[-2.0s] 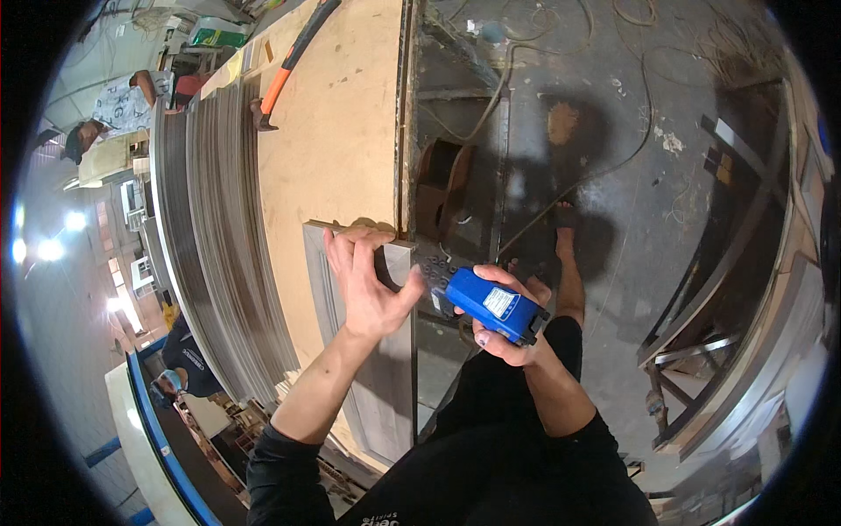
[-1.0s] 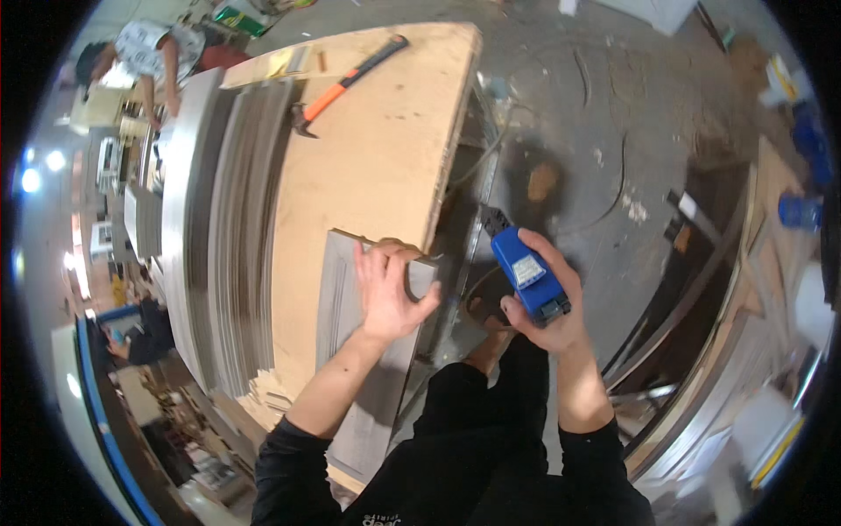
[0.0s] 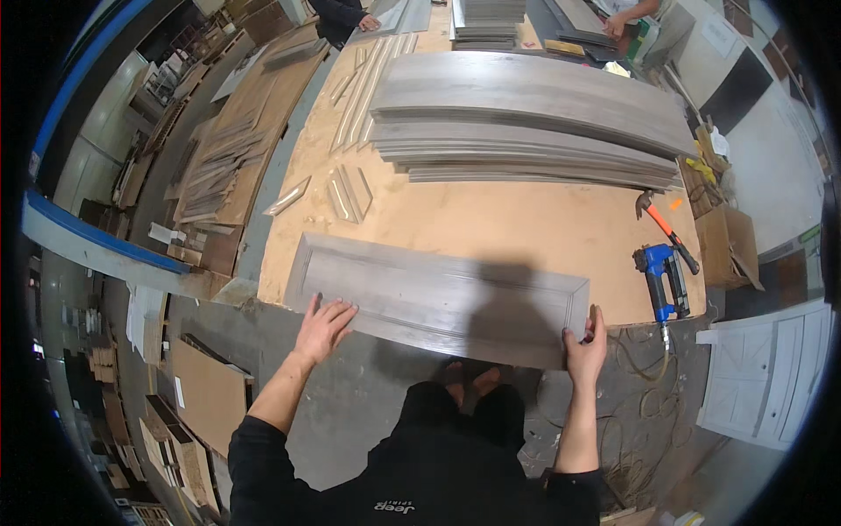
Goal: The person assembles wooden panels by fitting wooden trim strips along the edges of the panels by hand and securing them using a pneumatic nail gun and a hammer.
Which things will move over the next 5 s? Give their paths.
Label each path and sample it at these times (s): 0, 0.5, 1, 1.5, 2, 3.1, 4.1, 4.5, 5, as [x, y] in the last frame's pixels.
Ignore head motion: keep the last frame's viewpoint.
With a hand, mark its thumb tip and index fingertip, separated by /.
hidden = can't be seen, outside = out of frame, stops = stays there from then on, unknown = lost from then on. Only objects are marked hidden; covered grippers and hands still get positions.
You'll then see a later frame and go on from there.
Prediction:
blue pneumatic nail gun: [660, 279] [660, 279] [660, 279] [660, 279] [660, 279] [659, 340] [576, 355] [621, 352] [653, 263]
grey wooden panel with trim frame: [440, 300] [438, 311] [462, 309] [458, 310] [462, 309] [462, 313] [492, 315] [478, 312] [421, 311]
left hand: [348, 330]/[354, 308] [422, 325]/[429, 299] [534, 311]/[534, 306] [532, 314]/[533, 308] [553, 338]/[537, 305] [541, 333]/[535, 307] [530, 336]/[528, 309] [539, 333]/[535, 307] [514, 351]/[494, 326]
right hand: [569, 332]/[597, 306] [533, 353]/[559, 330] [532, 349]/[551, 326] [532, 352]/[550, 331] [557, 346]/[546, 335] [660, 347]/[670, 317] [584, 366]/[569, 334] [621, 364]/[617, 332] [642, 270]/[644, 237]

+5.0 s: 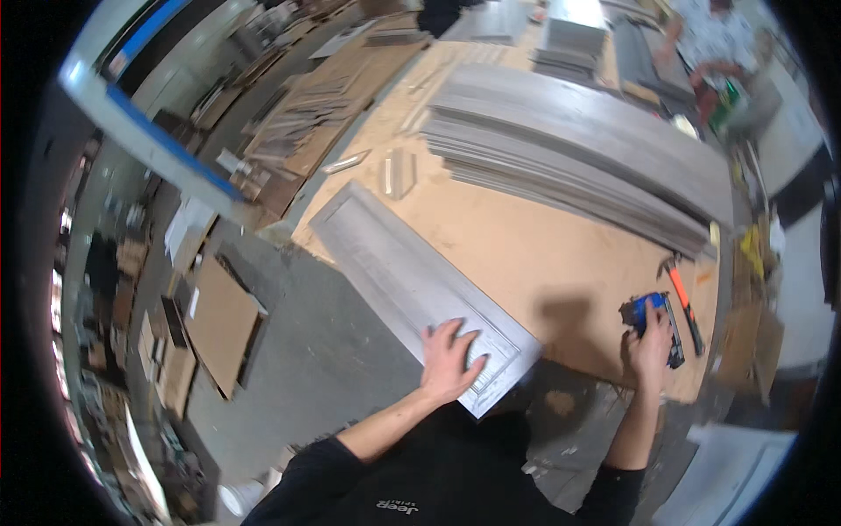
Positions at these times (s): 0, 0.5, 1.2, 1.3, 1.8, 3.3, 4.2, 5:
grey wooden panel with trim frame: [415, 292] [406, 295] [392, 313] [390, 315] [388, 323] [388, 324] [365, 315] [468, 325]
left hand: [485, 358]/[475, 329] [431, 363]/[406, 350] [385, 385]/[373, 368] [384, 385]/[374, 366] [387, 373]/[379, 353] [382, 373]/[374, 353] [346, 372]/[347, 358] [378, 270]/[370, 274]
right hand: [639, 328]/[652, 295] [545, 359]/[546, 345] [480, 402]/[485, 389] [476, 405]/[480, 393] [458, 408]/[479, 385] [478, 408]/[489, 399] [410, 360]/[419, 357] [492, 367]/[484, 364]

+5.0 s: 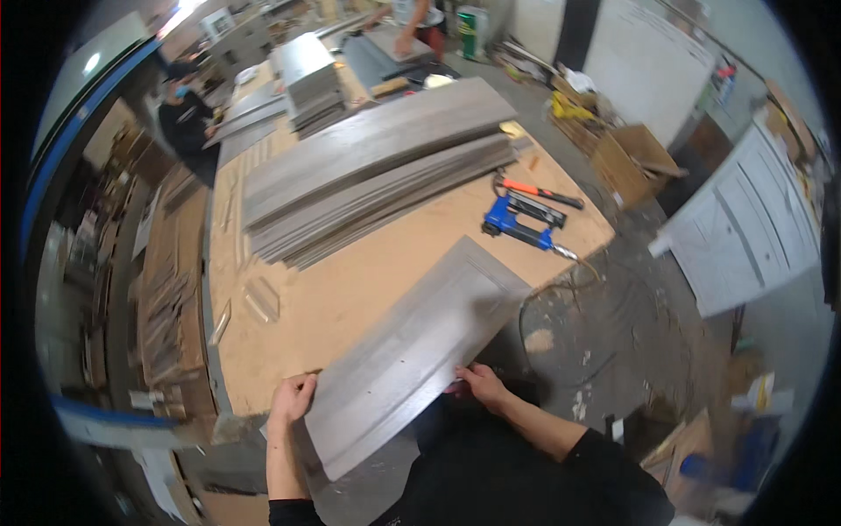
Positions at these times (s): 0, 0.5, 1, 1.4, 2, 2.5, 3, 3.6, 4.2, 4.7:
grey wooden panel with trim frame: [411, 356] [404, 328] [411, 322] [398, 314] [376, 336] [372, 336] [354, 315] [357, 337] [371, 338] [372, 334]
left hand: [314, 377]/[313, 386] [330, 306]/[334, 294] [490, 308]/[505, 291] [493, 312]/[503, 295] [276, 369]/[262, 364] [278, 364]/[265, 363] [235, 355]/[248, 360] [246, 385]/[266, 385] [300, 414]/[281, 395] [299, 413]/[279, 396]
right hand: [458, 365]/[451, 370] [433, 352]/[445, 350] [483, 330]/[513, 321] [504, 321]/[511, 313] [497, 292]/[507, 278] [507, 283]/[515, 274] [509, 240]/[512, 240] [537, 246]/[522, 248] [534, 305]/[520, 285] [533, 306]/[524, 288]

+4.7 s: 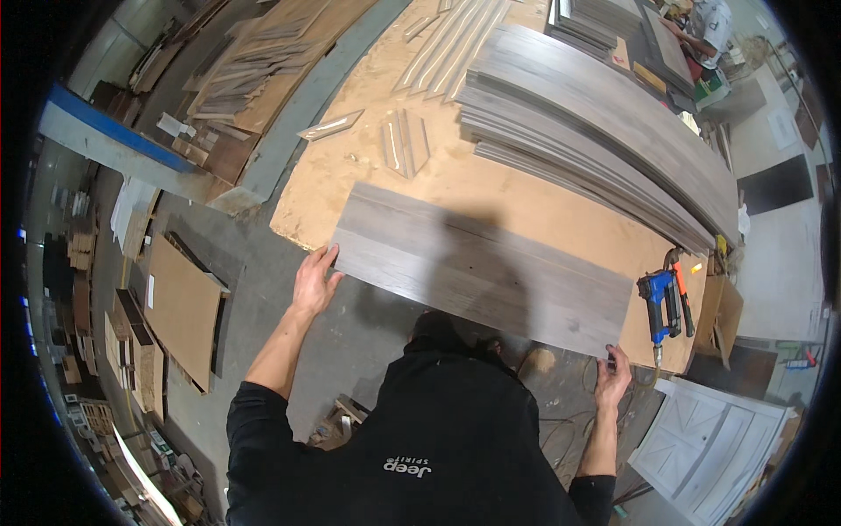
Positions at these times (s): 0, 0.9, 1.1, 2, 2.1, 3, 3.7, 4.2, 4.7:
grey wooden panel with trim frame: [484, 270] [494, 277] [496, 277] [496, 274] [495, 275] [486, 274] [499, 279] [505, 280] [488, 283]
left hand: [340, 275]/[335, 245] [325, 229]/[319, 234] [328, 229]/[320, 234] [333, 272]/[337, 233] [332, 271]/[337, 233] [342, 197]/[341, 205] [337, 191]/[339, 186] [333, 195]/[338, 192] [346, 197]/[351, 194]
right hand: [601, 362]/[611, 346] [608, 336]/[609, 337] [610, 336]/[611, 334] [594, 358]/[608, 336] [594, 357]/[609, 335] [617, 317]/[624, 314] [626, 301]/[629, 292] [630, 297]/[628, 292] [630, 309]/[628, 300]

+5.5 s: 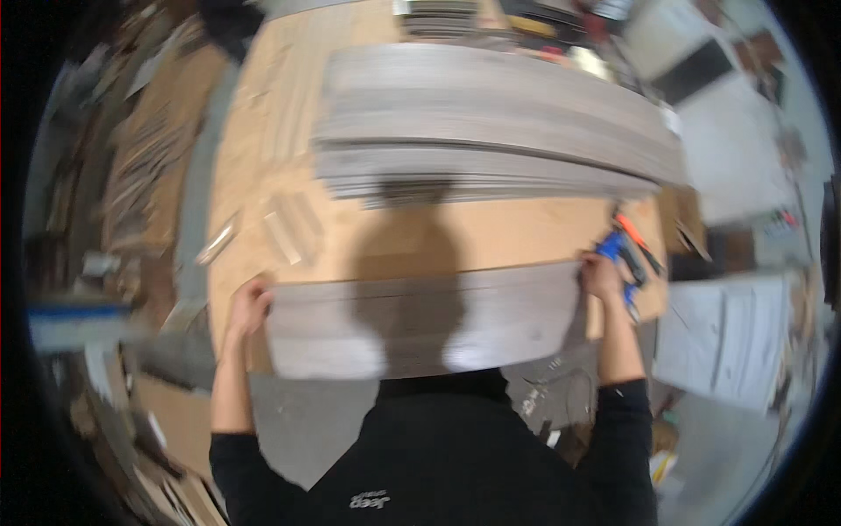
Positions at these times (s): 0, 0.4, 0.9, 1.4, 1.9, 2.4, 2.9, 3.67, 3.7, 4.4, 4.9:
grey wooden panel with trim frame: [427, 323] [433, 320] [434, 317] [439, 307] [432, 308] [425, 313] [424, 310] [419, 309] [418, 308] [428, 315] [454, 314]
left hand: [269, 293]/[272, 290] [263, 302]/[262, 307] [261, 311]/[261, 318] [265, 310]/[263, 316] [283, 349]/[271, 328] [288, 358]/[269, 334] [280, 354]/[267, 331] [273, 305]/[271, 311] [273, 305]/[271, 311] [261, 311]/[258, 314] [514, 355]/[525, 325]
right hand: [586, 265]/[583, 258] [579, 279]/[576, 278] [575, 294]/[574, 294] [575, 304]/[575, 304] [584, 332]/[586, 314] [583, 327]/[585, 311] [586, 323]/[586, 309] [587, 282]/[584, 286] [586, 283]/[583, 285] [573, 285]/[574, 292] [567, 289]/[566, 288]

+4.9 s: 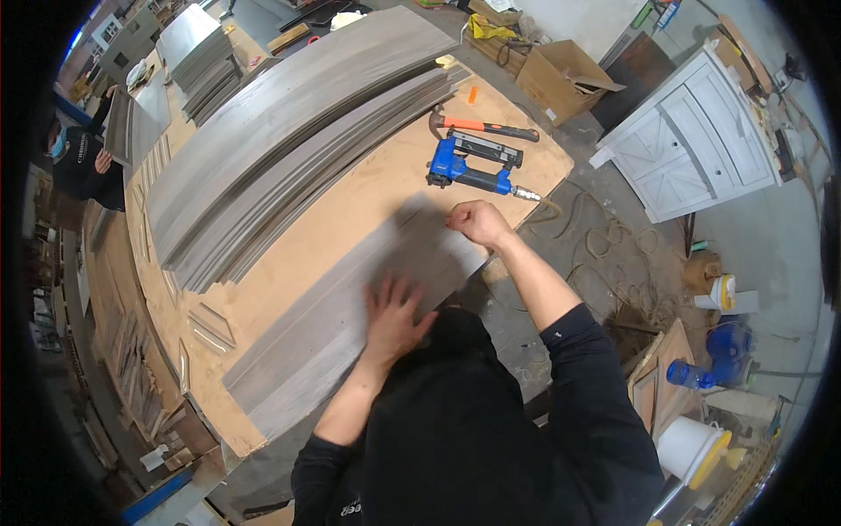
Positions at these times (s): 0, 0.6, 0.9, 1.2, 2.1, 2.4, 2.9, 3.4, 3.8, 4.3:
blue pneumatic nail gun: [470, 163] [465, 158] [504, 189] [520, 251] [518, 268] [514, 267] [498, 217] [464, 190] [457, 186] [453, 179]
left hand: [432, 316]/[421, 283] [454, 294]/[445, 262] [461, 294]/[450, 262] stops
right hand: [447, 222]/[451, 220] [455, 184]/[441, 147] [497, 203]/[473, 165] [514, 263]/[493, 233] [512, 280]/[491, 247] [508, 282]/[489, 250] [486, 225]/[472, 197] [446, 189]/[449, 187] [443, 190]/[447, 187] [441, 185]/[444, 181]

